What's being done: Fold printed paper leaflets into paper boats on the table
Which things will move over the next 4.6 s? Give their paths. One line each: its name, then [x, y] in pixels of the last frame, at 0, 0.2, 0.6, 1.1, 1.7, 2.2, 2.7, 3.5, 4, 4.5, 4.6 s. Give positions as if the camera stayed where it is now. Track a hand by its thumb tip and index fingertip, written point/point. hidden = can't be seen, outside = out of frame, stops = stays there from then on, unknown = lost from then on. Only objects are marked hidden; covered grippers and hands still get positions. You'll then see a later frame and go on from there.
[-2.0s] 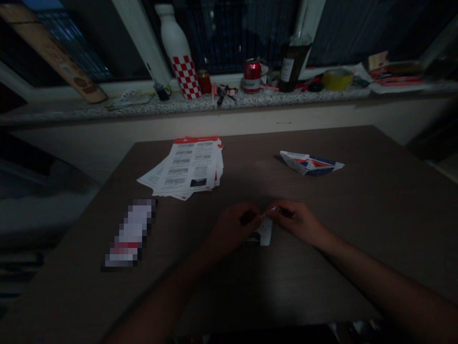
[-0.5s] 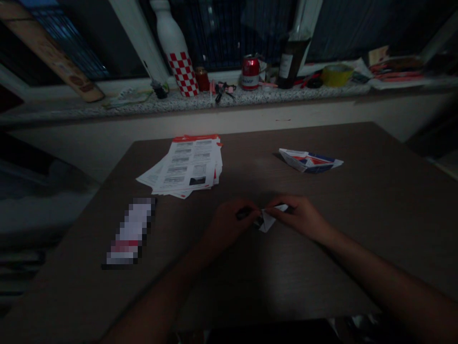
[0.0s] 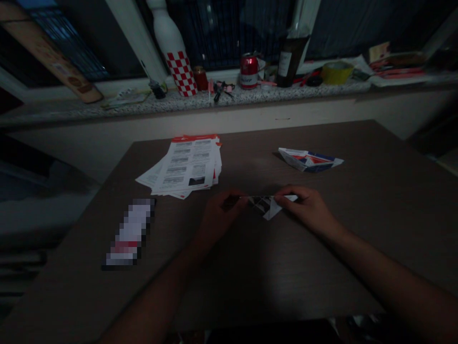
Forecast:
black-and-white folded paper leaflet: [268, 205] [267, 205] [266, 216] [265, 223] [264, 219] [261, 200] [259, 200] [260, 210] stops
left hand: [247, 200]/[246, 199] [245, 197]/[244, 199] [247, 200]/[247, 203] [258, 212]/[257, 213] [251, 203]/[253, 204] [245, 198]/[241, 192] [257, 208]/[255, 197] [262, 210]/[254, 195] [257, 208]/[253, 193] [250, 209]/[254, 194] [250, 212]/[256, 195]
right hand: [275, 197]/[274, 199] [276, 198]/[275, 200] [272, 208]/[269, 207] [267, 214]/[268, 218] [268, 212]/[267, 213] [272, 203]/[269, 202] [266, 209]/[261, 202] [262, 214]/[258, 199] [263, 216]/[258, 200] [269, 208]/[262, 196] [270, 207]/[263, 196]

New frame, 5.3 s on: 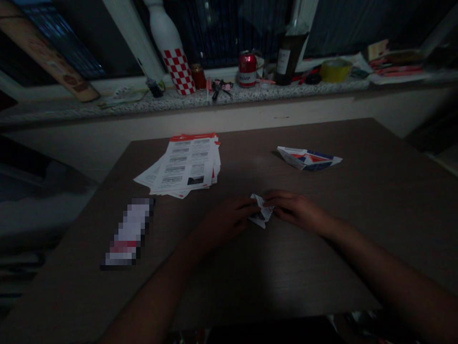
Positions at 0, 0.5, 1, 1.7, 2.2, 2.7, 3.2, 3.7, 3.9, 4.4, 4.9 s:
black-and-white folded paper leaflet: [261, 211] [263, 211] [263, 213] [261, 212] [261, 212] [259, 212] [260, 210] [261, 216] [259, 220] [261, 222] [261, 215]
left hand: [244, 221]/[264, 211] [253, 225]/[264, 217] [255, 230]/[264, 219] [254, 234]/[265, 225] [257, 231]/[265, 225] [252, 212]/[252, 202] [254, 202]/[253, 202] [255, 203]/[256, 203] [256, 205]/[256, 207] [257, 206]/[258, 208] [255, 203]/[253, 207]
right hand: [275, 211]/[261, 209] [270, 216]/[263, 211] [267, 225]/[259, 207] [266, 214]/[259, 200] [267, 214]/[259, 204] [264, 214]/[258, 201] [263, 214]/[261, 199] [263, 210]/[261, 214] [261, 214]/[262, 219] [263, 212]/[264, 220] [262, 213]/[259, 214]

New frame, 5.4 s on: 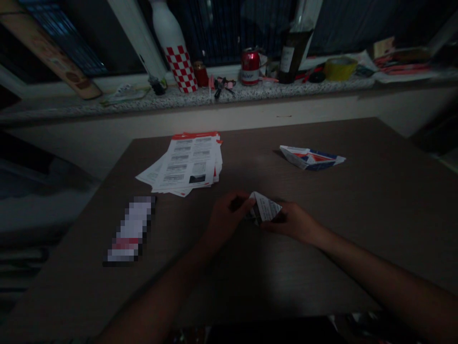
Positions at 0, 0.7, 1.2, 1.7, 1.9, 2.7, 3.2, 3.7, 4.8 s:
black-and-white folded paper leaflet: [263, 208] [262, 214] [263, 224] [264, 219] [262, 215] [261, 202] [257, 189] [258, 192] [259, 198]
left hand: [255, 199]/[253, 202] [256, 201]/[253, 205] [262, 207]/[260, 210] [260, 206]/[262, 202] [258, 205]/[257, 205] [242, 190]/[241, 190] [226, 184]/[226, 185] [225, 187]/[224, 189] [249, 208]/[257, 198]
right hand: [261, 228]/[261, 223] [263, 232]/[264, 229] [263, 213]/[268, 223] [266, 208]/[267, 216] [267, 206]/[263, 209] [279, 190]/[275, 190] [285, 183]/[285, 185] [285, 184]/[284, 186] [279, 194]/[271, 189]

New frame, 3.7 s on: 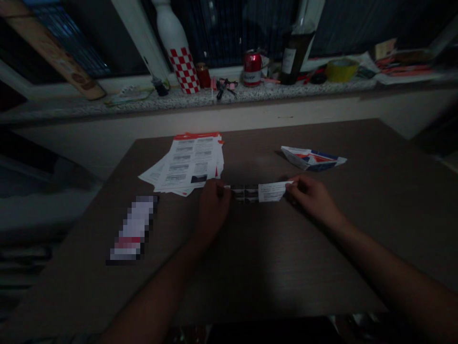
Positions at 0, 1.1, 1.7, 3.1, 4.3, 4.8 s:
left hand: [226, 187]/[225, 189] [250, 208]/[258, 198] [246, 210]/[259, 201] [253, 230]/[258, 206] [253, 229]/[260, 206] [260, 213]/[261, 198]
right hand: [286, 185]/[285, 186] [280, 194]/[272, 190] [268, 220]/[259, 193] [264, 225]/[258, 194] [278, 205]/[268, 187] [273, 202]/[266, 190]

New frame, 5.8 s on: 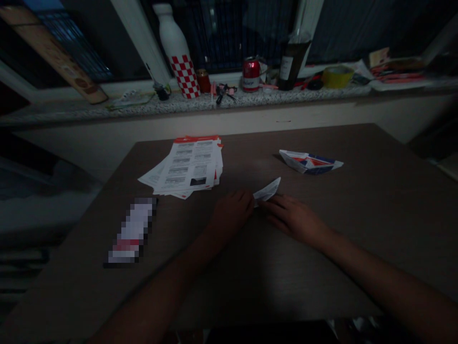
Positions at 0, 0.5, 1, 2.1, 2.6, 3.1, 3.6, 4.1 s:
black-and-white folded paper leaflet: [258, 197] [260, 191] [266, 193] [265, 193] [265, 197] [264, 194] [266, 201] [273, 216]
left hand: [251, 201]/[250, 202] [253, 201]/[254, 200] [257, 206]/[261, 200] [258, 205]/[262, 201] [254, 203]/[259, 200] [255, 202]/[259, 190] [253, 209]/[258, 188] [256, 210]/[267, 199]
right hand: [269, 217]/[257, 205] [268, 206]/[262, 202] [266, 205]/[270, 192] [266, 203]/[266, 209] [268, 205]/[271, 220] [266, 205]/[268, 212] [269, 211]/[264, 203] [273, 205]/[265, 205]

